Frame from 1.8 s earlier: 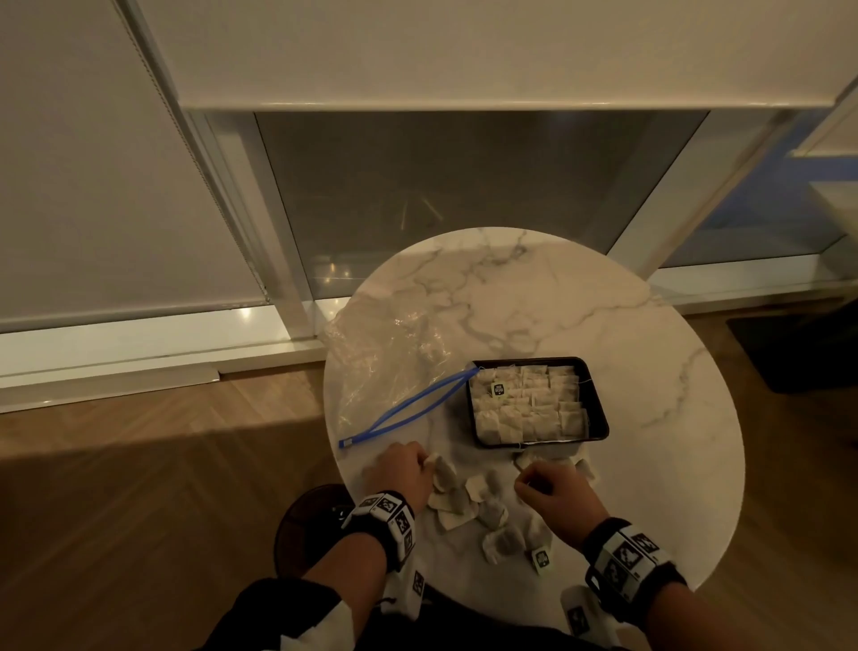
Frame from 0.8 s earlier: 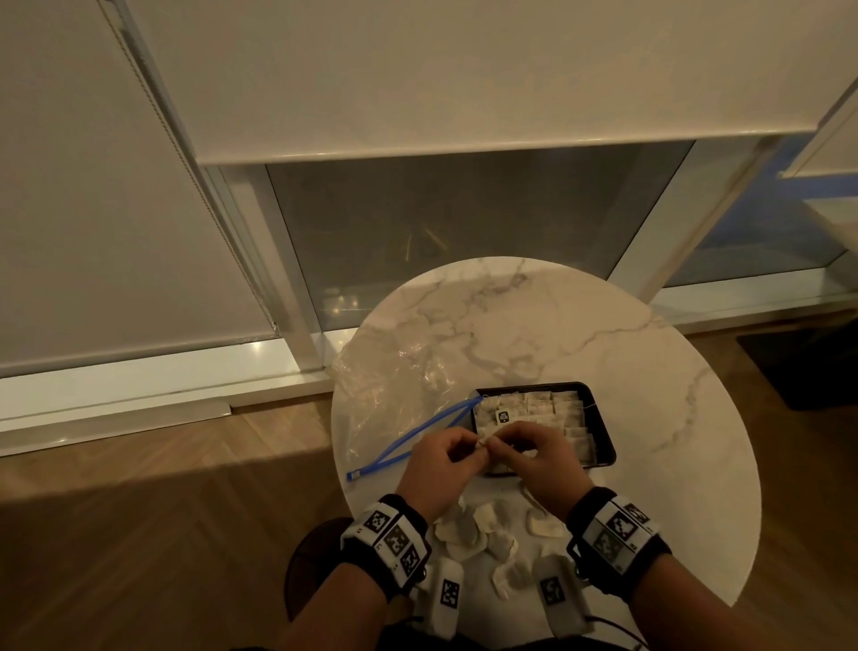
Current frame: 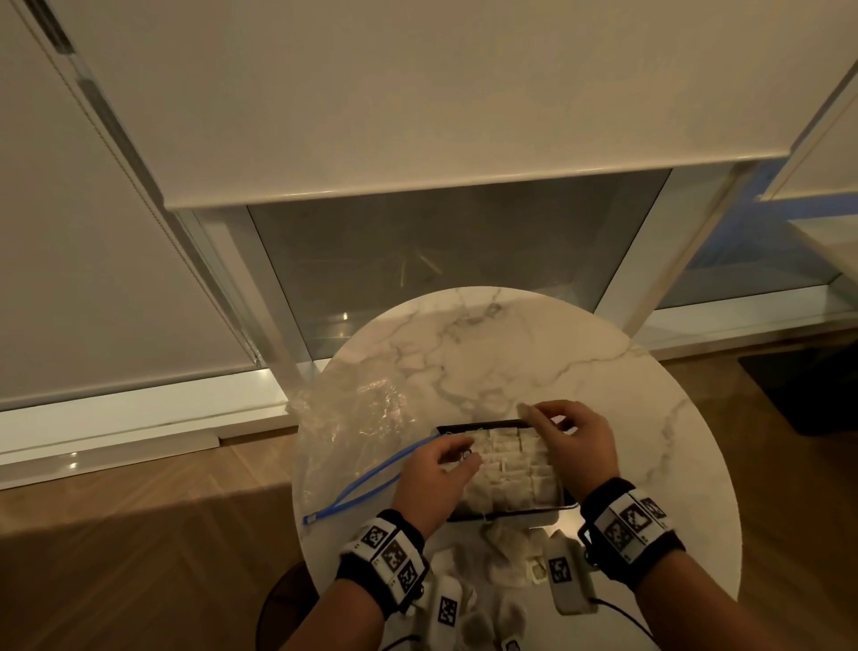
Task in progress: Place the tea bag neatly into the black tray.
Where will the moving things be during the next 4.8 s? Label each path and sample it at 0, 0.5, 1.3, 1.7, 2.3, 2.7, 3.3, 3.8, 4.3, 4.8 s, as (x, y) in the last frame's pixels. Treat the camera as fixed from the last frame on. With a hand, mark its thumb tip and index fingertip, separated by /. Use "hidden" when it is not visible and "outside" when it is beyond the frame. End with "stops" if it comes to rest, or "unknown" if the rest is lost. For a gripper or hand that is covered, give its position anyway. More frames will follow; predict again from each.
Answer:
white tea bag: (528, 415) (524, 479) (530, 446) (530, 435) (526, 456) (507, 484) (502, 492) (497, 493) (507, 494) (479, 500)
left hand: (477, 454)/(474, 436) (534, 455)/(547, 458) (555, 456)/(556, 454) (540, 442)/(540, 439) (471, 488)/(468, 485) (481, 494)/(466, 485) (486, 504)/(475, 499) (485, 505)/(477, 506) (439, 508)/(437, 493) (404, 551)/(383, 537)
right hand: (529, 411)/(530, 415) (538, 464)/(536, 465) (566, 452)/(564, 439) (558, 452)/(552, 448) (540, 465)/(546, 460) (524, 480)/(520, 478) (513, 498)/(516, 496) (510, 496)/(507, 485) (520, 484)/(520, 477) (495, 532)/(495, 527)

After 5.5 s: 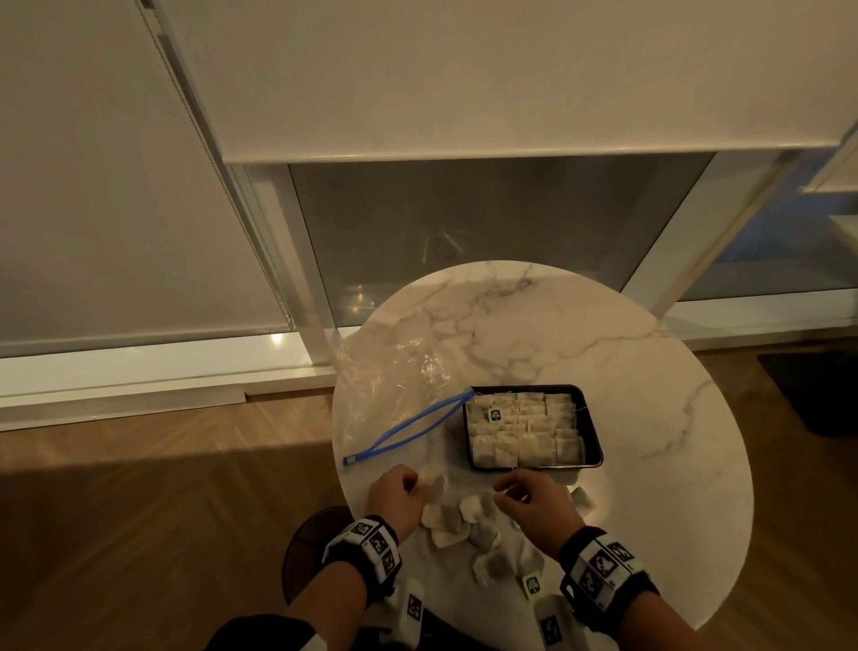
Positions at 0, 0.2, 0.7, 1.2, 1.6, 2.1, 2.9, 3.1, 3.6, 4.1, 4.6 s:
white tea bag: (432, 483) (450, 470) (473, 455) (469, 449) (496, 452) (536, 460) (568, 411) (548, 436) (543, 432) (551, 431) (583, 405)
white tea bag: (424, 479) (434, 464) (459, 447) (459, 437) (486, 440) hidden hidden hidden hidden hidden (478, 437)
left hand: (433, 481)/(420, 484) (439, 474)/(435, 471) (465, 458)/(465, 445) (463, 433)/(472, 443) (492, 439)/(494, 431) (516, 426)/(536, 427) (520, 413)/(525, 403) (520, 403)/(534, 406) (554, 438)/(557, 446) (561, 438)/(569, 446) (483, 441)/(487, 421)
right hand: (494, 496)/(495, 493) (482, 485)/(482, 480) (490, 457)/(490, 460) (532, 466)/(537, 475) (549, 467)/(558, 475) (554, 455)/(558, 462) (572, 417)/(578, 425) (556, 427)/(568, 436) (544, 430)/(551, 437) (552, 429)/(553, 436) (590, 396)/(589, 404)

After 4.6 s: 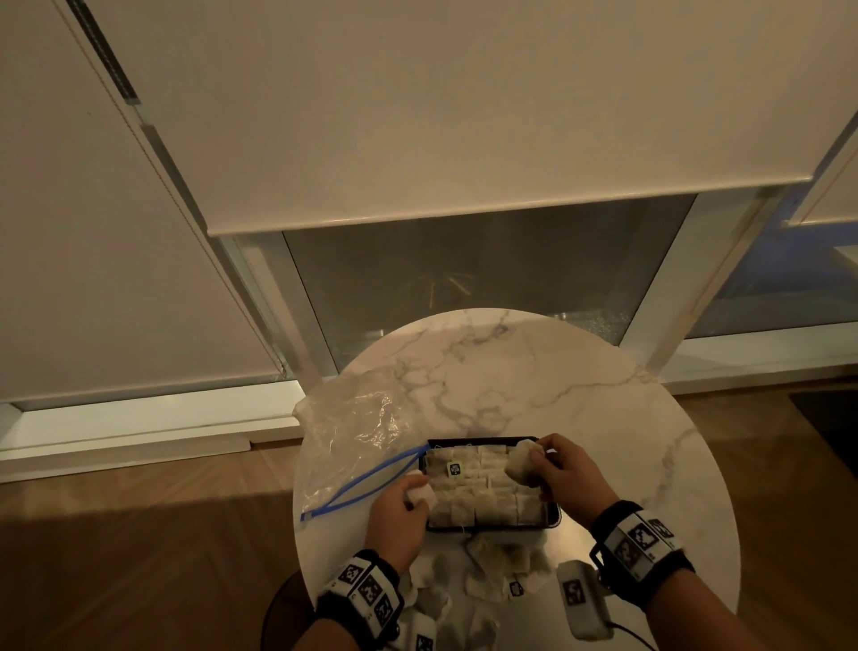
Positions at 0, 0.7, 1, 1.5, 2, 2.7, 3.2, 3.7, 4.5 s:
white tea bag: (521, 462) (508, 490) (511, 498) (508, 500) (526, 508) stops
white tea bag: (420, 495) (424, 507) (408, 491) (406, 487) (414, 476) (481, 485) (425, 484) (447, 487) (450, 479)
left hand: (424, 500)/(430, 478) (425, 509)/(425, 485) (410, 490)/(409, 472) (408, 486)/(408, 468) (421, 486)/(396, 449) (477, 499)/(476, 468) (440, 484)/(439, 454) (454, 480)/(469, 476) (458, 490)/(455, 509)
right hand: (532, 451)/(531, 460) (513, 481)/(510, 480) (523, 490)/(516, 488) (517, 497)/(511, 492) (535, 479)/(527, 468) (484, 476)/(485, 478) (487, 461)/(492, 469) (443, 484)/(445, 479) (452, 477)/(454, 483)

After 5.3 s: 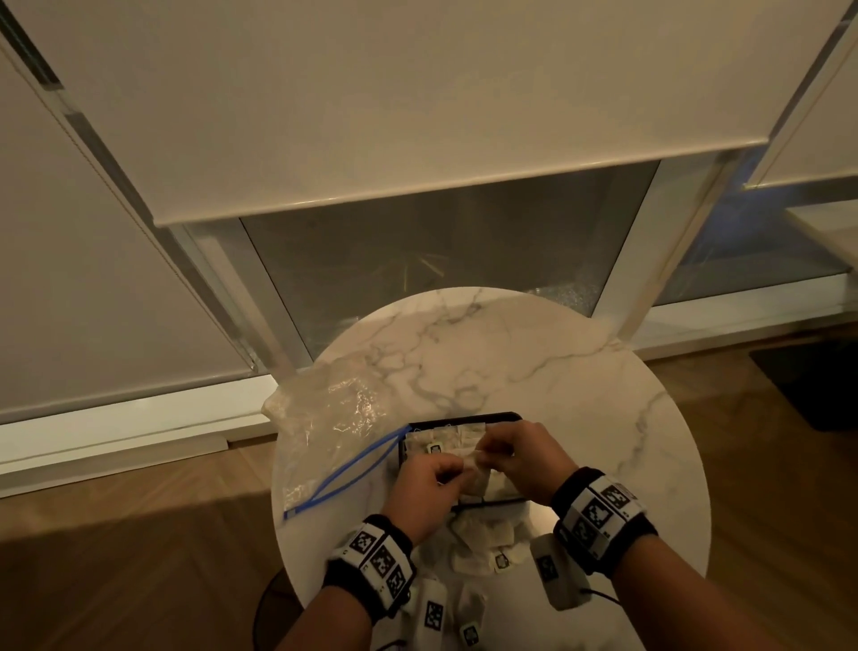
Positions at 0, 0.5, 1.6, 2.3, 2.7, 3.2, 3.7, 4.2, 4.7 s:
white tea bag: (475, 472) (488, 477) (473, 491) (473, 491) (473, 491) (473, 491) hidden hidden hidden
white tea bag: hidden hidden (495, 534) (495, 534) (495, 534) (496, 540) (488, 506) (449, 440) (427, 418)
left hand: (472, 472)/(476, 481) (500, 470)/(497, 466) (449, 482)/(448, 479) (362, 568)/(358, 560) (376, 561)/(379, 551) (371, 553)/(370, 547) (420, 518)/(424, 513) (431, 450)/(430, 432) (399, 432)/(394, 423)
right hand: (477, 458)/(476, 460) (550, 466)/(551, 457) (549, 501)/(550, 508) (513, 547)/(523, 541) (500, 557)/(517, 542) (499, 540)/(505, 549) (499, 515)/(504, 497) (465, 437)/(464, 436) (457, 435)/(455, 425)

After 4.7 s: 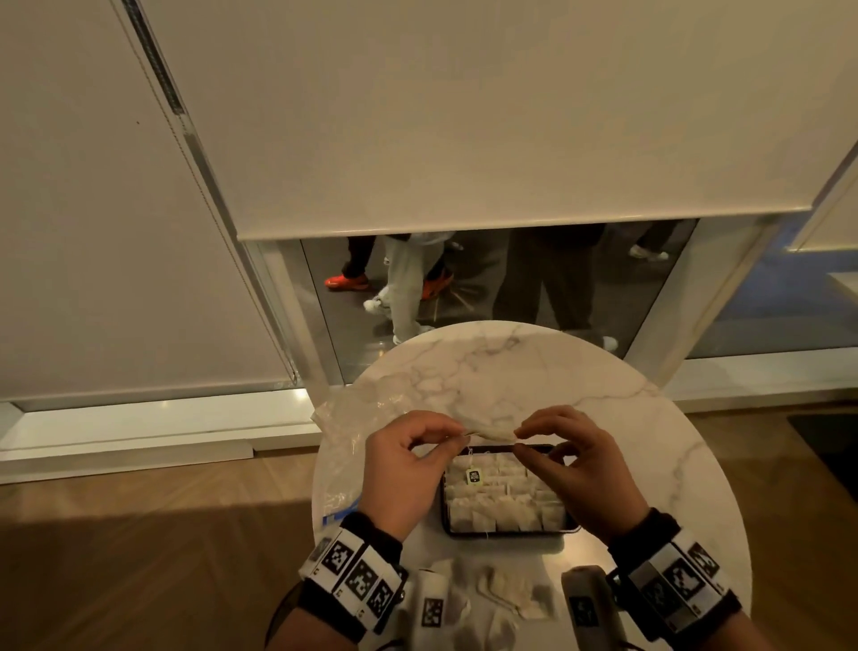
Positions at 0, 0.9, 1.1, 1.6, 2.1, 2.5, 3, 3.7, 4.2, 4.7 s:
white tea bag: (491, 431) (498, 453) (481, 468) (466, 478) (470, 475) (476, 474) (485, 483) (475, 477) (478, 460) (473, 448)
left hand: (463, 441)/(462, 432) (456, 435)/(458, 422) (458, 434)/(465, 428) (472, 461)/(479, 457) (471, 462)/(478, 462) (476, 466)/(485, 461) (480, 475)/(482, 455) (482, 477)/(486, 491) (483, 472)/(478, 491) (474, 460)/(468, 453)
right hand: (519, 449)/(519, 439) (486, 435)/(490, 440) (482, 450)/(484, 457) (475, 459)/(478, 461) (476, 448)/(479, 456) (475, 457)/(485, 461) (491, 469)/(492, 471) (479, 463)/(479, 465) (485, 452)/(486, 454) (482, 463)/(482, 464)

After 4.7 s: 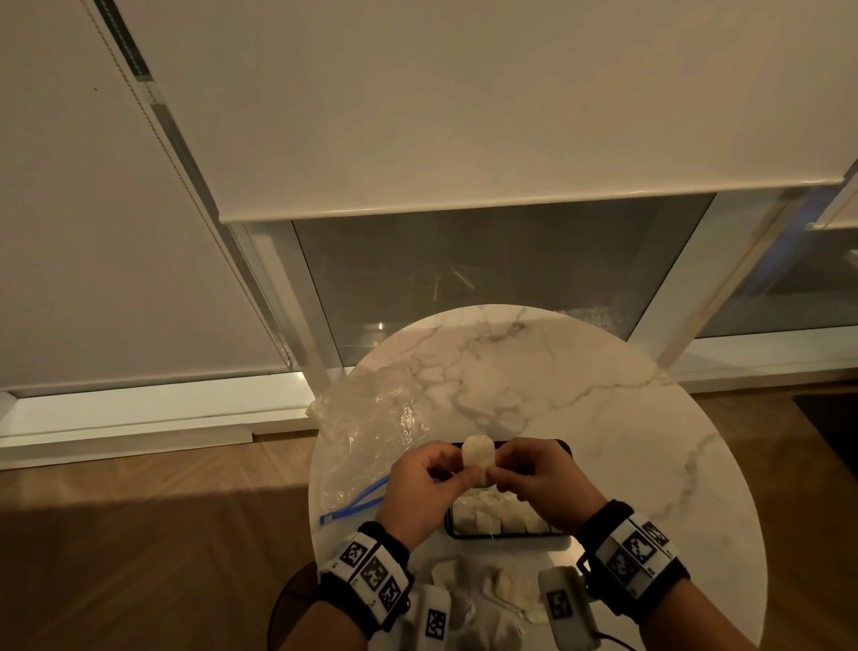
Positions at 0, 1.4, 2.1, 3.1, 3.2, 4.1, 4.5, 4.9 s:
white tea bag: (479, 455) (475, 505) (468, 515) hidden hidden hidden hidden hidden
white tea bag: hidden hidden (416, 586) (410, 505) (416, 479) (532, 457) (522, 472) (524, 490)
left hand: (479, 468)/(473, 460) (427, 505)/(430, 509) (406, 575)/(396, 548) (417, 509)/(411, 503) (420, 481)/(420, 474) (496, 455)/(494, 428) (521, 450)/(532, 452) (531, 468)/(540, 480)
right hand: (488, 472)/(488, 472) (471, 513)/(477, 503) (507, 577)/(512, 576) (479, 527)/(478, 526) (471, 488)/(470, 474) (531, 437)/(535, 452) (519, 465)/(525, 474) (532, 473)/(536, 477)

